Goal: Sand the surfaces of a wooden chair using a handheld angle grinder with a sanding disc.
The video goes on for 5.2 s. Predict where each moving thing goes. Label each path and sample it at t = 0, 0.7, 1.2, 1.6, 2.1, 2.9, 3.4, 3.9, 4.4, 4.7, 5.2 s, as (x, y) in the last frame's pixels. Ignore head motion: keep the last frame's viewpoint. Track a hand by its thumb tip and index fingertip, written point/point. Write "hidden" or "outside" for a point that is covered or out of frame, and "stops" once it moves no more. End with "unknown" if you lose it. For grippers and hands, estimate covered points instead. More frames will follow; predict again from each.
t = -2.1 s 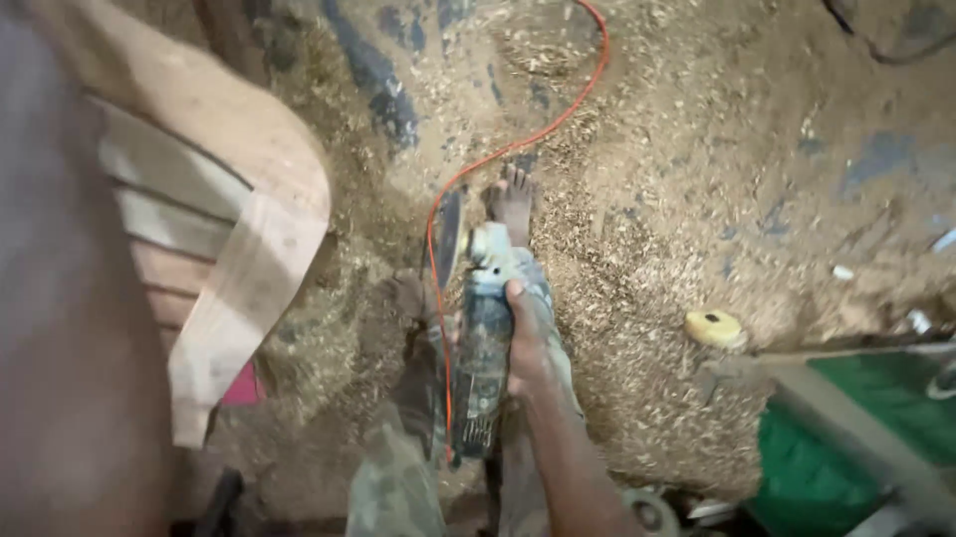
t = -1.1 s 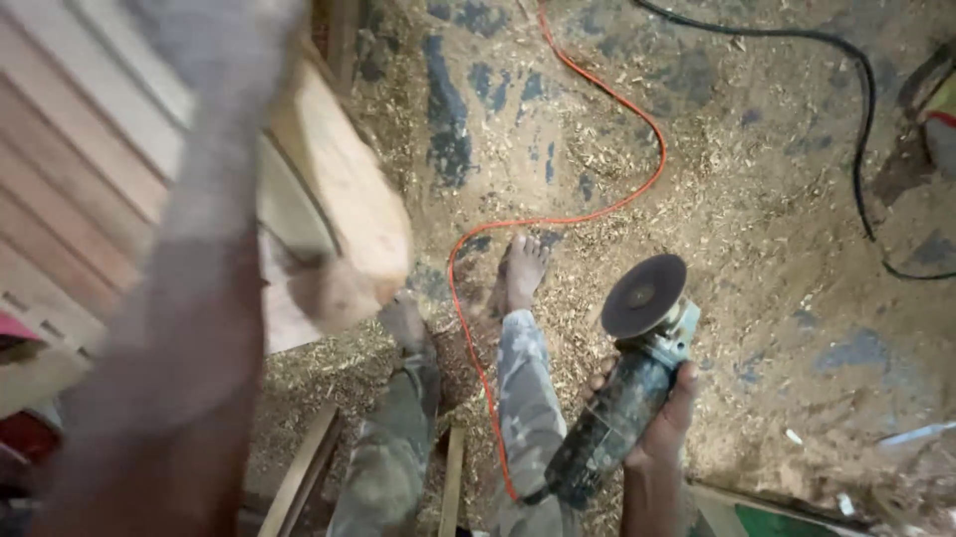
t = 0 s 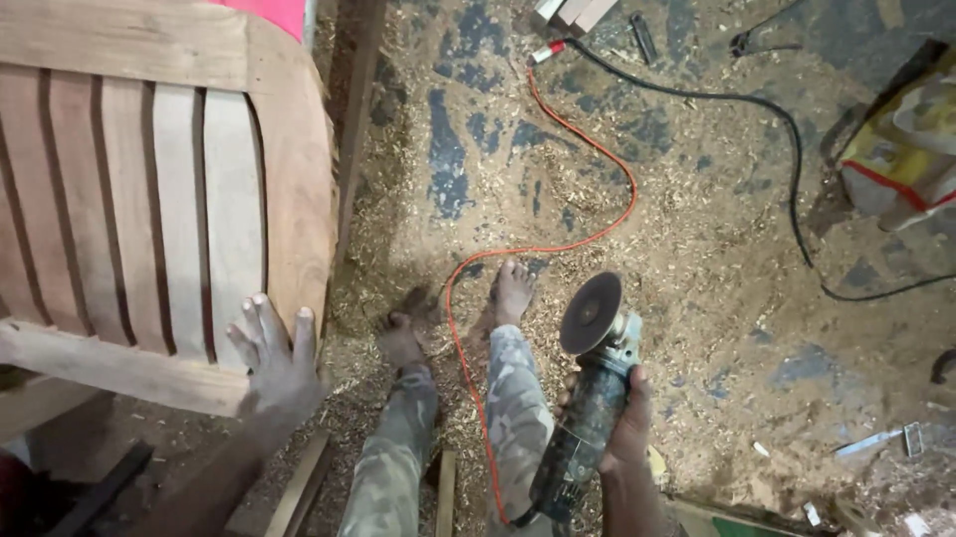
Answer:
angle grinder with sanding disc: (593, 403) (603, 405) (571, 425) (465, 458) (474, 439) (493, 388) (497, 376) (488, 426) (451, 494) (455, 448) (492, 358)
slatted wooden chair seat: (127, 209) (154, 198) (219, 174) (241, 190) (213, 185) (196, 179) (196, 176) (234, 173) (285, 177) (279, 175) (260, 162)
left hand: (324, 357)/(307, 307) (391, 332)/(371, 294) (332, 216)/(289, 157) (331, 184)/(292, 124) (336, 189)/(292, 124) (326, 197)/(293, 134) (326, 195)/(289, 132) (348, 195)/(309, 125) (338, 182)/(294, 125) (335, 182)/(287, 125) (315, 193)/(267, 136)
right hand: (647, 370)/(586, 358) (657, 374)/(591, 360) (620, 403)/(561, 390) (510, 427)/(460, 426) (515, 397)/(467, 400) (530, 337)/(481, 349) (530, 326)/(485, 336) (522, 384)/(476, 390) (480, 451)/(444, 453) (482, 411)/(447, 412) (512, 318)/(479, 324)

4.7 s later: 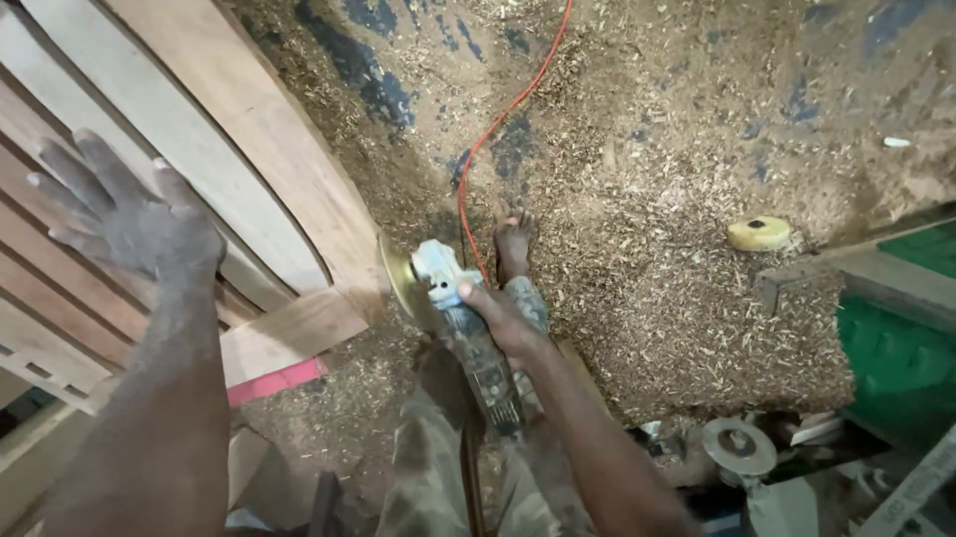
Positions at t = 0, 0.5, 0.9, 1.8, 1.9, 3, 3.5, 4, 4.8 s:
angle grinder with sanding disc: (466, 328) (437, 230) (395, 145) (481, 306) (483, 328) (544, 342) (550, 330) (441, 303) (421, 264)
slatted wooden chair seat: (112, 186) (87, 185) (83, 190) (121, 189) (120, 188) (50, 198) (54, 230) (38, 236) (26, 241)
left hand: (166, 159)/(79, 133) (162, 181)/(78, 157) (166, 193)/(78, 169) (150, 164)/(66, 142) (150, 153)/(66, 131) (356, 220)/(258, 186) (336, 287)/(284, 246) (155, 108)/(67, 62) (156, 112)/(71, 59)
right hand: (468, 284)/(446, 302) (419, 180)/(414, 207) (372, 100)/(371, 136) (468, 280)/(463, 277) (470, 298)/(464, 294) (562, 313)/(530, 321) (566, 290)/(534, 294) (457, 255)/(423, 276) (422, 202)/(398, 240)

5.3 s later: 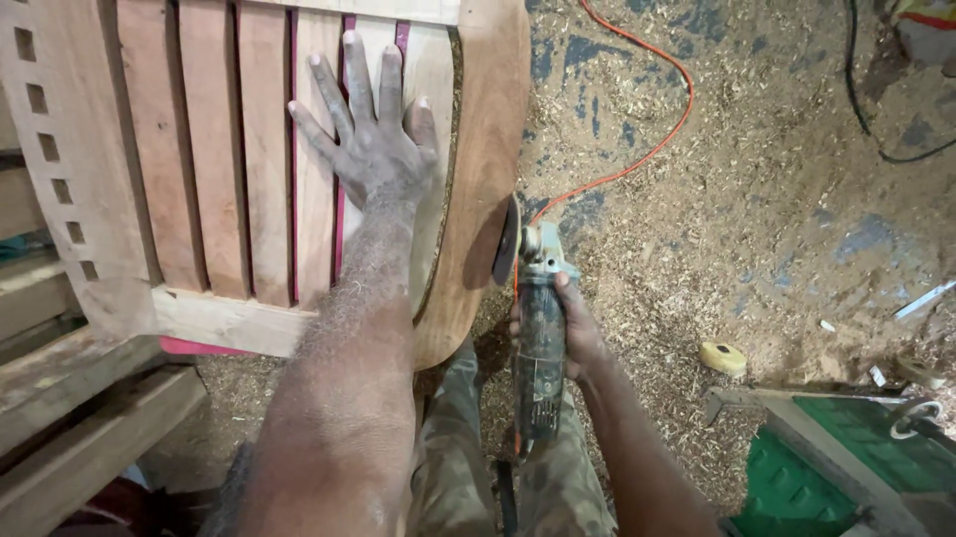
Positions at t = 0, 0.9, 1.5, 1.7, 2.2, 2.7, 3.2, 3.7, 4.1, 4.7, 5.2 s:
angle grinder with sanding disc: (539, 319) (545, 319) (525, 327) (531, 295) (528, 299) (541, 318) (555, 241) (553, 264) (543, 319) (551, 274) (584, 188)
slatted wooden chair seat: (266, 157) (275, 159) (283, 162) (294, 159) (311, 140) (310, 133) (290, 147) (290, 154) (289, 144) (274, 151) (285, 180)
left hand: (420, 106)/(389, 44) (430, 111)/(398, 51) (395, 110)/(357, 61) (394, 107)/(358, 58) (395, 109)/(354, 59) (390, 113)/(354, 61) (383, 122)/(345, 71) (381, 128)/(345, 78) (381, 112)/(346, 63) (399, 109)/(362, 54) (410, 135)/(377, 88)
right hand: (569, 274)/(524, 294) (571, 276)/(528, 295) (539, 282)/(507, 298) (541, 255)/(512, 273) (541, 261)/(510, 282) (549, 271)/(533, 272) (567, 194)/(533, 219) (559, 223)/(531, 242) (544, 278)/(535, 264) (560, 221)/(525, 243) (596, 130)/(562, 171)

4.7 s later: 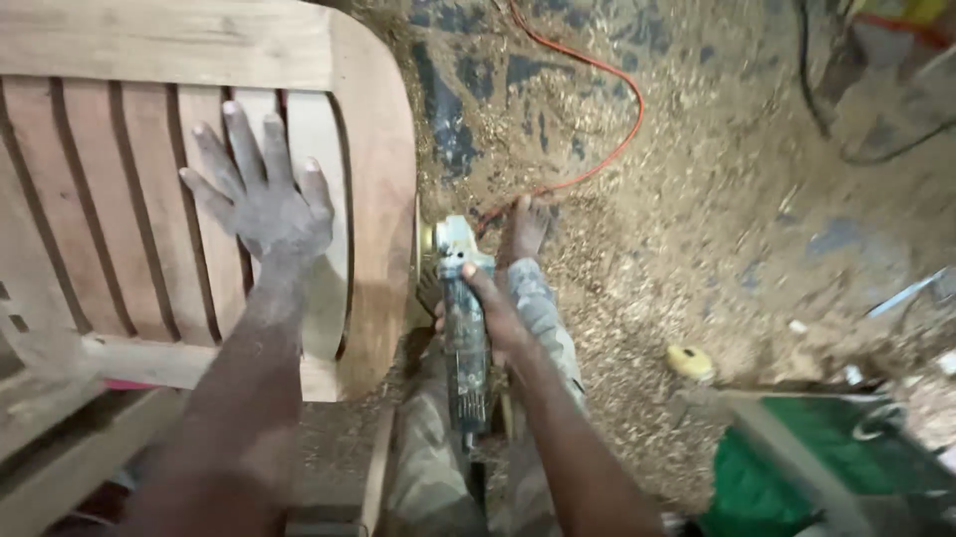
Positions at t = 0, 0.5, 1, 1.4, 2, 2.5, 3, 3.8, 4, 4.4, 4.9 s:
angle grinder with sanding disc: (463, 316) (489, 236) (526, 164) (516, 166) (534, 159) (506, 78) (510, 74) (514, 135) (498, 79) (491, 86) (512, 150)
slatted wooden chair seat: (164, 209) (184, 233) (211, 240) (193, 263) (205, 250) (187, 259) (200, 264) (200, 264) (190, 267) stops
left hand: (302, 160)/(258, 110) (317, 184)/(277, 141) (341, 186)/(305, 151) (331, 194)/(290, 157) (324, 187)/(272, 146) (254, 174)/(178, 161) (269, 174)/(199, 163) (264, 183)/(194, 169) (255, 184)/(184, 168) (252, 179)/(188, 166) (275, 170)/(200, 158)
right hand: (470, 266)/(440, 284) (496, 182)/(471, 217) (511, 104)/(502, 155) (489, 102)/(488, 146) (515, 98)/(504, 151) (458, 12)/(465, 72) (460, 10)/(472, 70) (477, 72)/(483, 125) (435, 17)/(463, 71) (439, 26)/(474, 90) (490, 85)/(481, 135)

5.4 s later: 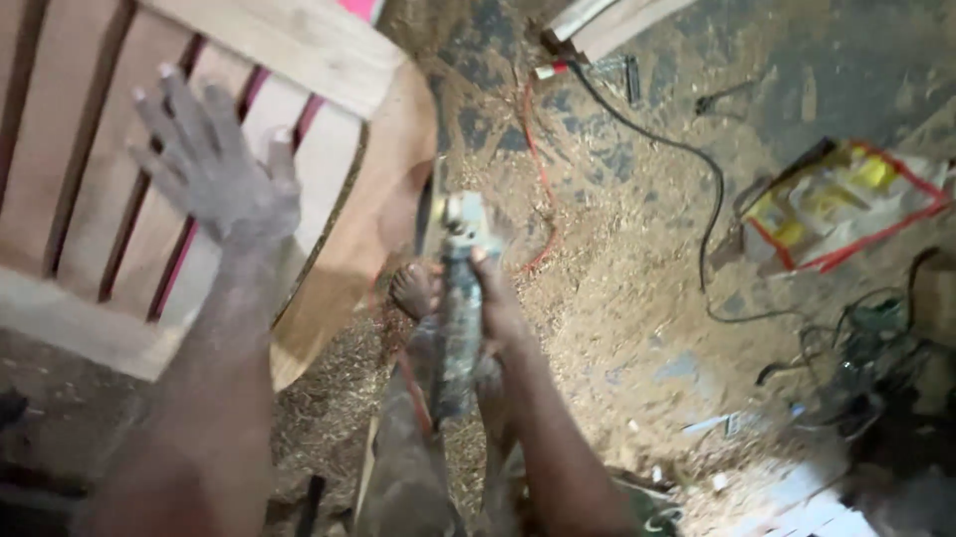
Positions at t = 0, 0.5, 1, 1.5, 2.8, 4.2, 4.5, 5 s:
angle grinder with sanding disc: (460, 298) (486, 250) (511, 155) (499, 243) (457, 292) (503, 212) (514, 137) (495, 211)
slatted wooden chair seat: (149, 172) (133, 173) (119, 140) (125, 124) (125, 107) (52, 102) (50, 99) (71, 114)
left hand: (288, 136)/(209, 88) (246, 154)/(171, 102) (246, 152)/(173, 99) (248, 143)/(177, 85) (248, 117)/(171, 50) (215, 130)/(133, 61) (223, 128)/(138, 59) (229, 121)/(143, 52)
right hand: (480, 254)/(448, 265) (486, 204)/(466, 227) (494, 115)/(481, 146) (495, 196)/(476, 210) (466, 252)/(435, 264) (498, 174)/(482, 204) (496, 96)/(489, 134) (495, 161)/(474, 196)

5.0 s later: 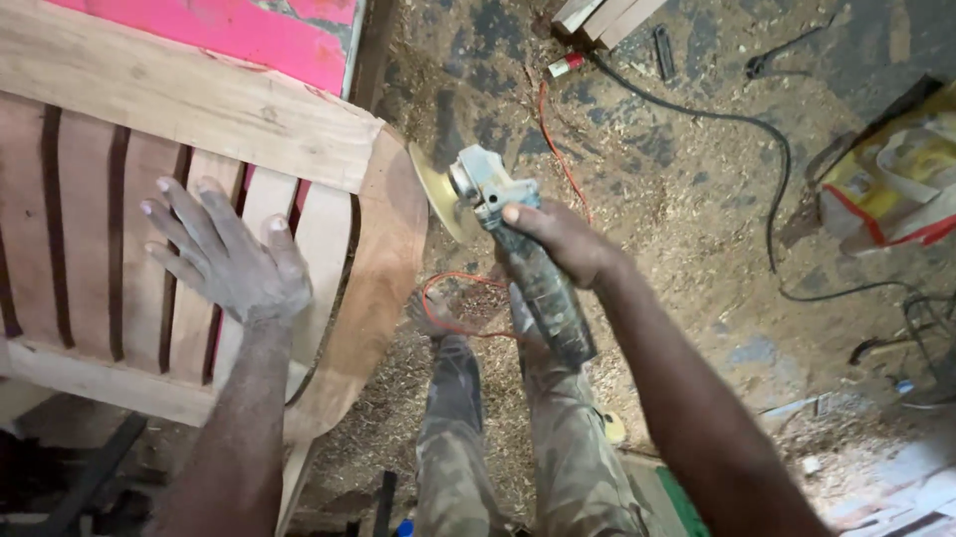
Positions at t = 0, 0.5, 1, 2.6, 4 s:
angle grinder with sanding disc: (520, 251) (503, 311) (472, 350) (482, 437) (556, 409)
slatted wooden chair seat: (157, 246) (169, 235) (175, 239) (187, 250) (196, 268)
left hand: (274, 217)/(199, 179) (281, 205)/(210, 166) (280, 197)/(207, 156) (330, 336)/(352, 336) (294, 419)/(344, 378)
right hand: (510, 209)/(499, 236) (507, 271)/(484, 286) (485, 316)/(458, 326) (520, 411)/(473, 411) (597, 386)/(546, 377)

